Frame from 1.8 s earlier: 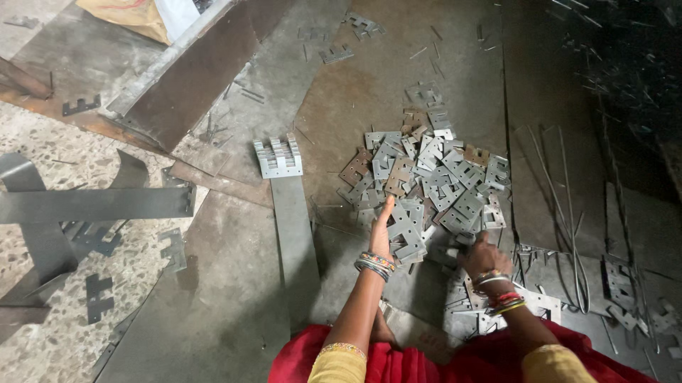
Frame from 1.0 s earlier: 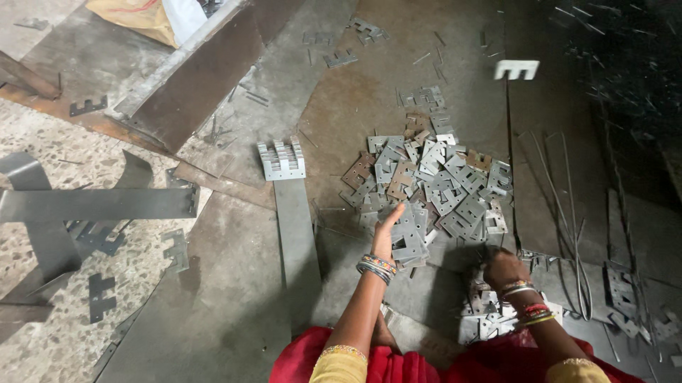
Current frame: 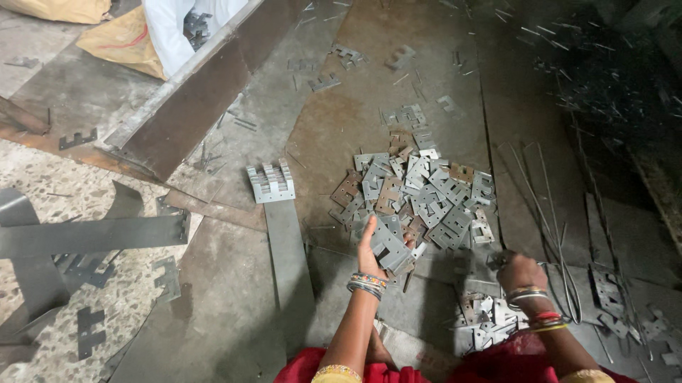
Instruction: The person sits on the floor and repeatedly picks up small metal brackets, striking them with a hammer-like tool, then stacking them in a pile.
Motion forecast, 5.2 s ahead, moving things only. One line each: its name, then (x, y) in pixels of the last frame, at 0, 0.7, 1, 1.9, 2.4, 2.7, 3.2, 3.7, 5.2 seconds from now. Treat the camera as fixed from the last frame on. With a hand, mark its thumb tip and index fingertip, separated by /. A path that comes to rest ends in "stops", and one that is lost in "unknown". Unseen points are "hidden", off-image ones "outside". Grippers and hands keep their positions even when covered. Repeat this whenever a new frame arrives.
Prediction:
left hand: (370, 217)/(393, 223) (395, 230)/(402, 229) (384, 230)/(402, 233) (380, 222)/(394, 226) (378, 220)/(388, 219) (383, 225)/(393, 224) (384, 221)/(393, 222) (381, 226)/(385, 225) (370, 216)/(383, 218)
right hand: (504, 268)/(506, 263) (471, 228)/(465, 213) (466, 239)/(454, 223) (460, 244)/(465, 242) (439, 226)/(436, 214) (437, 270)/(454, 264) (447, 242)/(450, 234) (439, 257)/(458, 247) (444, 260)/(446, 246)

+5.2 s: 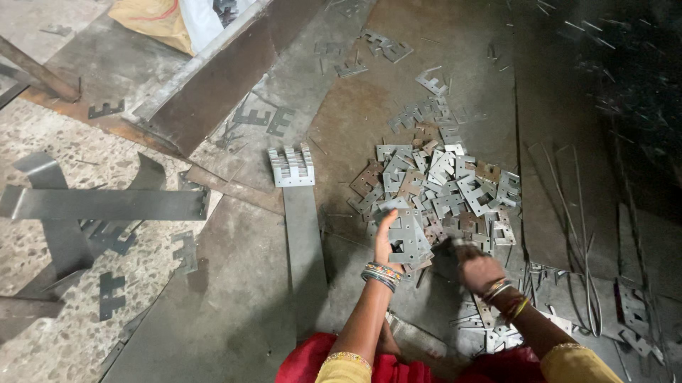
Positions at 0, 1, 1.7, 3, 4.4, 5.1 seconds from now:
left hand: (393, 211)/(405, 213) (401, 214)/(407, 214) (401, 217)/(417, 221) (394, 214)/(415, 220) (395, 216)/(409, 219) (406, 223)/(409, 219)
right hand: (463, 261)/(466, 247) (463, 229)/(468, 219) (477, 252)/(476, 242) (468, 232)/(476, 220) (471, 234)/(469, 223) (420, 240)/(414, 209)

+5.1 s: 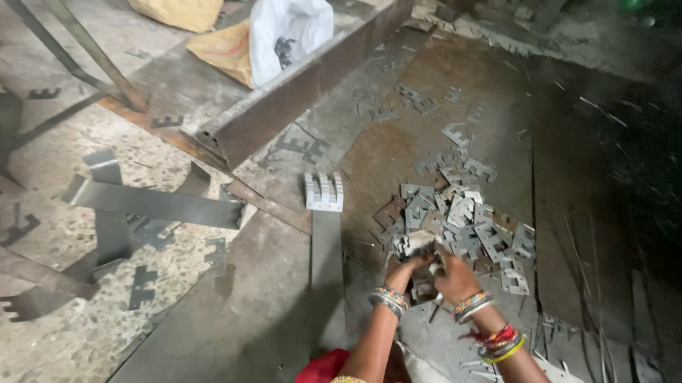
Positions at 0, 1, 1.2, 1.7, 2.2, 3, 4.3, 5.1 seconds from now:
stack of E-shaped metal plates: (423, 271) (352, 279) (343, 297) (333, 299) (327, 298) (327, 297) (329, 298) (311, 200)
left hand: (430, 255)/(432, 252) (344, 306)/(343, 269) (341, 322)/(338, 286) (335, 286)/(326, 281) (290, 270)/(310, 271) (317, 276)/(318, 264) (298, 271)/(323, 274) (327, 284)/(292, 266)
right hand: (442, 273)/(438, 244) (356, 291)/(363, 260) (345, 319)/(345, 273) (346, 316)/(345, 272) (335, 317)/(344, 267) (340, 320)/(343, 275) (342, 321)/(343, 276) (317, 218)/(316, 180)

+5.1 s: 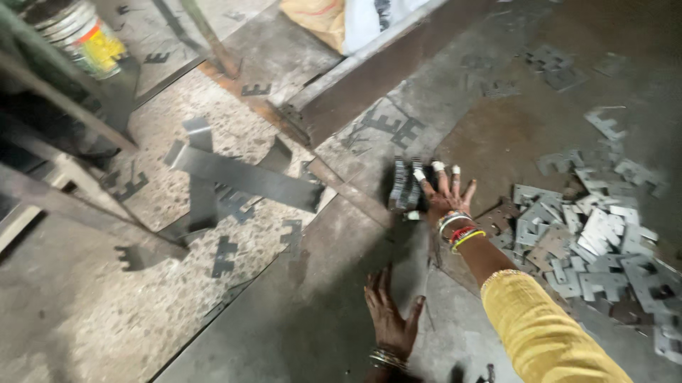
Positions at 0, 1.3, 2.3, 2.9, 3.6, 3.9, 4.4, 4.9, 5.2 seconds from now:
stack of E-shaped metal plates: (409, 191) (437, 196) stops
left hand: (423, 300)/(384, 270) (600, 328)/(577, 307) (610, 332)/(584, 306) (576, 371)/(564, 349) outside outside outside outside outside
right hand: (414, 214)/(419, 170) outside (665, 367)/(675, 334) outside outside outside outside unknown

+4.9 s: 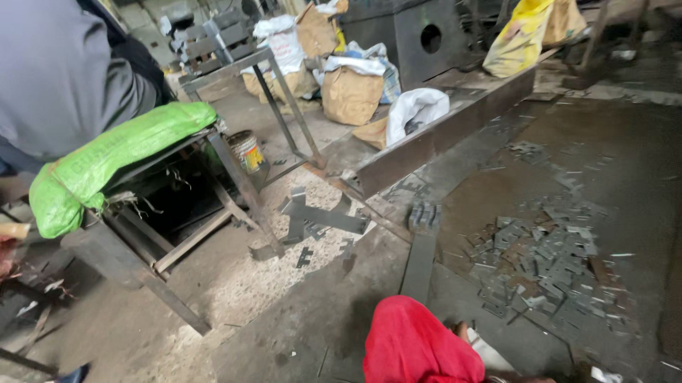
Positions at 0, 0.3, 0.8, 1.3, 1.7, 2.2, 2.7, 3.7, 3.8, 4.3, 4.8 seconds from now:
left hand: outside/(519, 373) outside/(537, 373) (511, 280)/(502, 271) (523, 283)/(520, 286) (502, 254)/(517, 277) (516, 273)/(513, 270) (512, 265)/(511, 265) (518, 270)/(517, 264) (517, 269)/(516, 265) (523, 277)/(521, 270) (524, 277)/(520, 270)

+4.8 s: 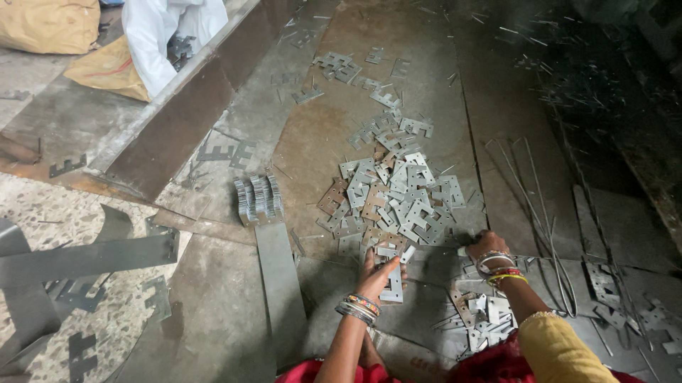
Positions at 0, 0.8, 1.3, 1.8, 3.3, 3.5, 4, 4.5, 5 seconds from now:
stack of E-shaped metal plates: (389, 274) (383, 269) (379, 268) (387, 268) (378, 267) (378, 265) (376, 260) (369, 262) (370, 264)
left hand: (397, 259)/(388, 247) (385, 254)/(383, 246) (385, 252)/(382, 245) (370, 239)/(390, 246) (365, 239)/(376, 244) (361, 236)/(385, 248) (376, 251)/(371, 237) (365, 244)/(365, 235) (369, 239)/(368, 237)
right hand: (470, 248)/(479, 240) (444, 243)/(436, 226) (438, 261)/(438, 244) (437, 267)/(444, 253) (463, 256)/(467, 248) (436, 257)/(430, 242) (424, 203)/(430, 188) (446, 228)/(449, 219) (438, 234)/(435, 220)

